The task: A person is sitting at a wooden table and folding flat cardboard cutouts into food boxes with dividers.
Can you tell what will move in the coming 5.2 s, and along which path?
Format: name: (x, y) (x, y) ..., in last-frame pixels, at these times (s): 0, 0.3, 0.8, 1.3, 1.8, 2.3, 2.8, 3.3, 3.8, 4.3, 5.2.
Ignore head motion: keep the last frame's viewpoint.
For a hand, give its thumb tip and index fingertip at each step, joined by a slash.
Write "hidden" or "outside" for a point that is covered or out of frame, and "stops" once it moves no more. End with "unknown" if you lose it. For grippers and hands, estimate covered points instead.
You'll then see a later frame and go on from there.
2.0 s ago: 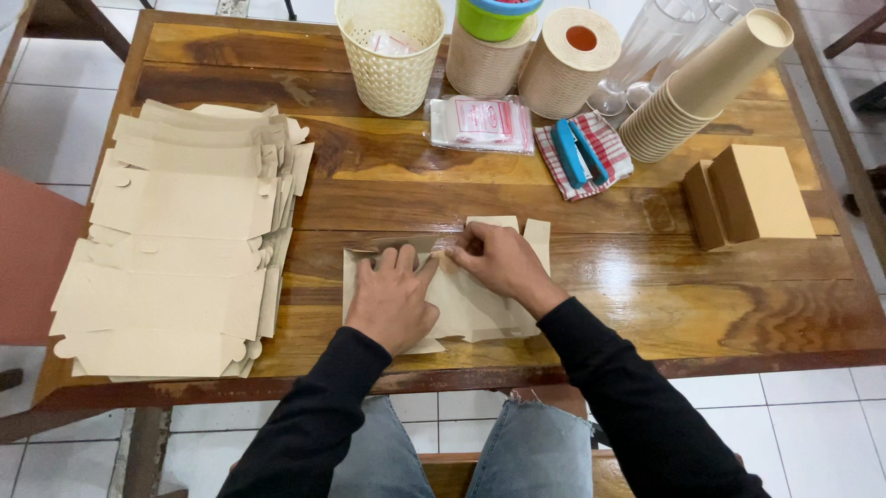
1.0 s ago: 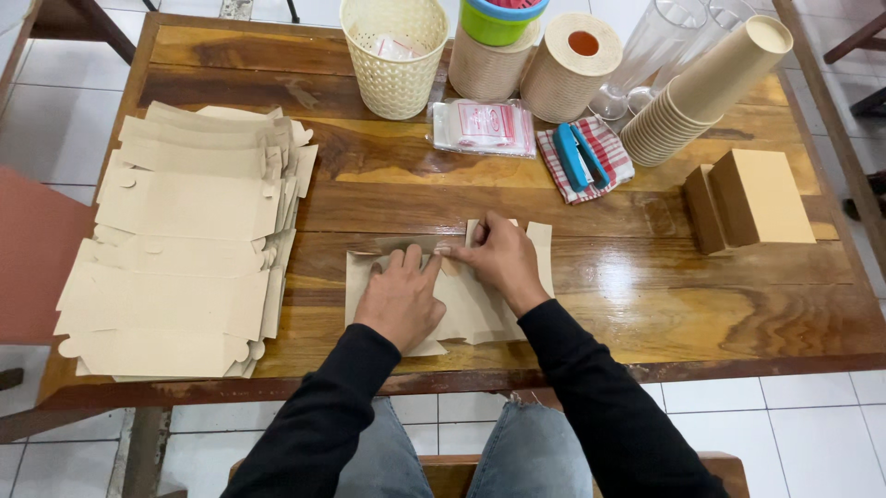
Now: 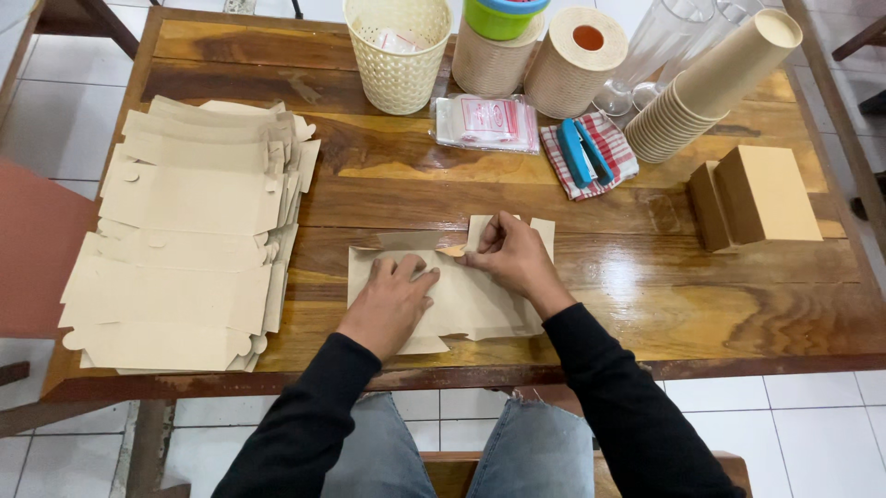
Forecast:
brown cardboard box cutout: (453, 290) (453, 290) (452, 288) (442, 292) (439, 293) (439, 294) (438, 293) (439, 296) (438, 293) (441, 293) (426, 297)
left hand: (426, 301)/(433, 277) (428, 301)/(433, 277) (433, 312)/(431, 277) (445, 296)/(456, 273) (454, 296)/(467, 225) (452, 289)/(461, 271) (460, 302)/(466, 258) (465, 288)/(474, 247) (470, 285)/(471, 249) (476, 292)/(459, 249) (462, 300)/(479, 280)
right hand: (470, 260)/(487, 245) (467, 249)/(488, 242) (511, 289)/(514, 267) (507, 290)/(514, 260) (506, 290)/(492, 238) (499, 288)/(493, 270) (480, 248)/(516, 239) (506, 245)/(533, 233) (511, 243)/(533, 231) (534, 273)/(538, 261) (524, 276)/(522, 226)

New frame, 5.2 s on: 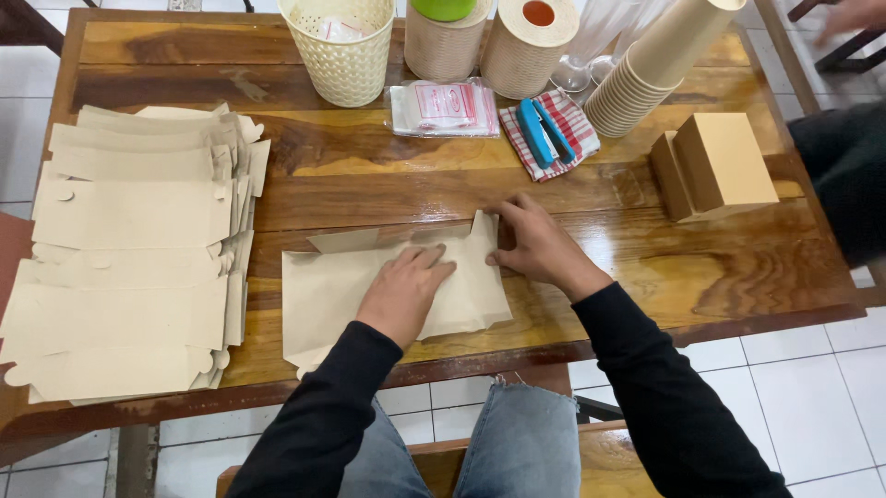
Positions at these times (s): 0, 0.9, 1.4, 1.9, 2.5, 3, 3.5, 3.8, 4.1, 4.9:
brown cardboard box cutout: (395, 292) (396, 290) (396, 289) (396, 294) (398, 292) (401, 295) (444, 297) (457, 293) (461, 293) (462, 300)
left hand: (432, 292)/(447, 271) (461, 268)/(471, 240) (465, 274)/(471, 243) (457, 281)/(458, 258) (427, 292)/(445, 265) (414, 287)/(426, 262) (429, 319)/(433, 281) (478, 354)/(470, 319) (462, 271)/(464, 257) (487, 172)/(481, 172)
right hand: (491, 262)/(486, 212) (486, 235)/(498, 230) (487, 235)/(510, 231) (499, 234)/(515, 228) (502, 276)/(498, 251) (438, 301)/(457, 285) (444, 276)/(458, 240) (457, 279)/(436, 237) (456, 280)/(437, 246) (499, 203)/(502, 200)

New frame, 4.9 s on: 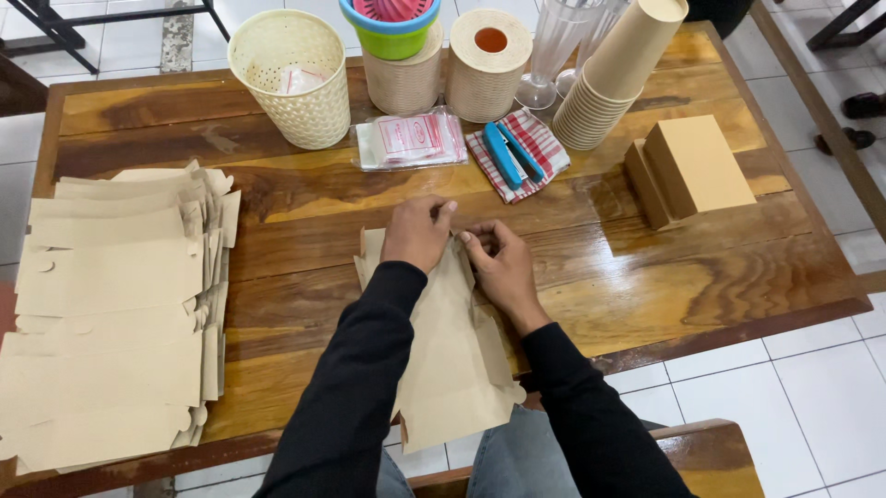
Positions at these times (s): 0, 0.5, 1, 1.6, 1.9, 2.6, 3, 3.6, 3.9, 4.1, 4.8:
left hand: (453, 202)/(449, 201) (448, 230)/(443, 226) (452, 245)/(429, 221) (449, 240)/(431, 219) (449, 240)/(435, 221) (457, 241)/(436, 219) (458, 240)/(424, 214) (452, 241)/(415, 211) (456, 241)/(423, 212) (459, 243)/(421, 212) (461, 282)/(414, 215)

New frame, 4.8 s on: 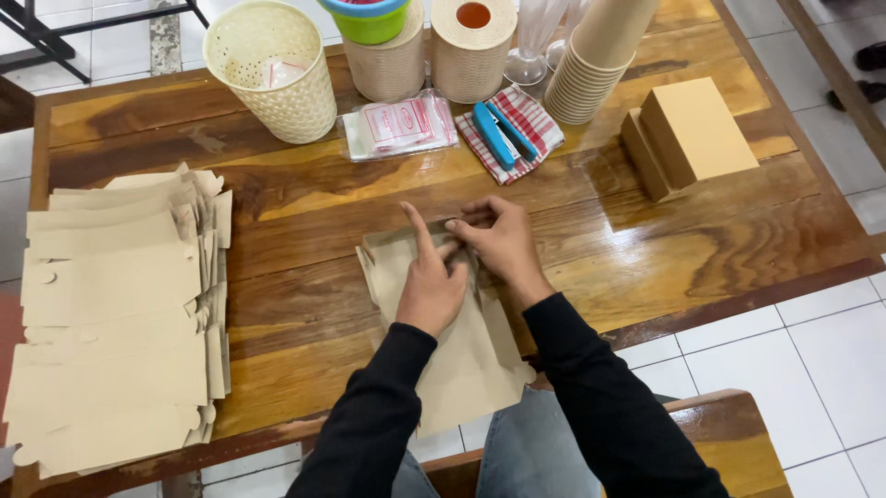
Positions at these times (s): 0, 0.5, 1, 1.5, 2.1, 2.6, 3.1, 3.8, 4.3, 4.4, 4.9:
brown cardboard box cutout: (447, 324) (435, 326) (419, 329) stops
left hand: (456, 267)/(404, 202) (351, 258)/(336, 246) (343, 260)/(329, 250) (333, 263)/(312, 246) (339, 265)/(309, 244) (344, 264)/(305, 246) (345, 263)/(307, 247) (359, 249)/(353, 243) (361, 248)/(361, 250) (360, 250)/(357, 244) (348, 253)/(338, 233)
right hand: (447, 226)/(461, 209) (448, 227)/(444, 212) (363, 255)/(369, 244) (363, 261)/(373, 246) (366, 261)/(376, 247) (366, 258)/(376, 247) (367, 260)/(376, 248) (362, 257)/(373, 249) stops

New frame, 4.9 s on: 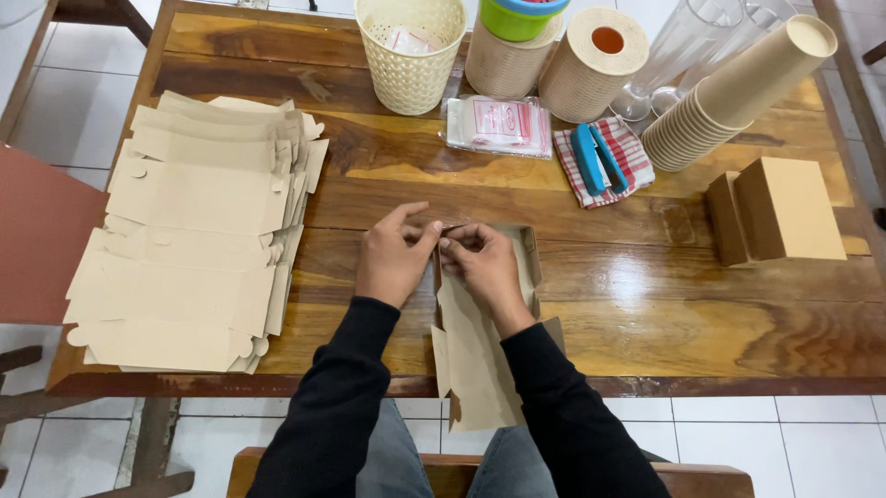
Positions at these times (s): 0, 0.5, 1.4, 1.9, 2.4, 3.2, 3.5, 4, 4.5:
left hand: (437, 230)/(429, 208) (448, 243)/(430, 198) (445, 229)/(449, 177) (447, 228)/(445, 176) (453, 220)/(449, 176) (420, 277)/(420, 263) (422, 295)/(423, 277) (440, 278)/(430, 268) (432, 289)/(435, 275)
right hand: (442, 242)/(448, 237) (495, 231)/(498, 222) (535, 241)/(544, 223) (536, 239)/(543, 221) (540, 232)/(544, 220) (558, 255)/(566, 249) (528, 281)/(534, 274) (422, 340)/(440, 329) (453, 328)/(459, 322)

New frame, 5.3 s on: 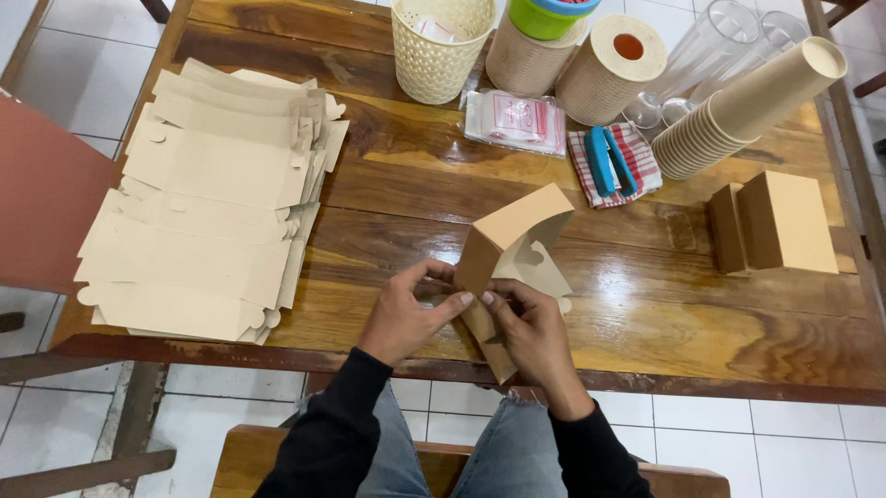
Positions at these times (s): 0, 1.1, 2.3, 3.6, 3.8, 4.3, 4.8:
left hand: (470, 302)/(458, 278) (473, 299)/(461, 275) (464, 301)/(460, 282) (443, 284)/(399, 234) (442, 279)/(405, 225) (457, 310)/(474, 288) (474, 305)/(469, 304)
right hand: (486, 291)/(477, 284) (488, 291)/(481, 287) (480, 317)/(480, 301) (485, 326)/(484, 319) (484, 326)/(482, 318) (488, 326)/(487, 316) (494, 325)/(495, 306)

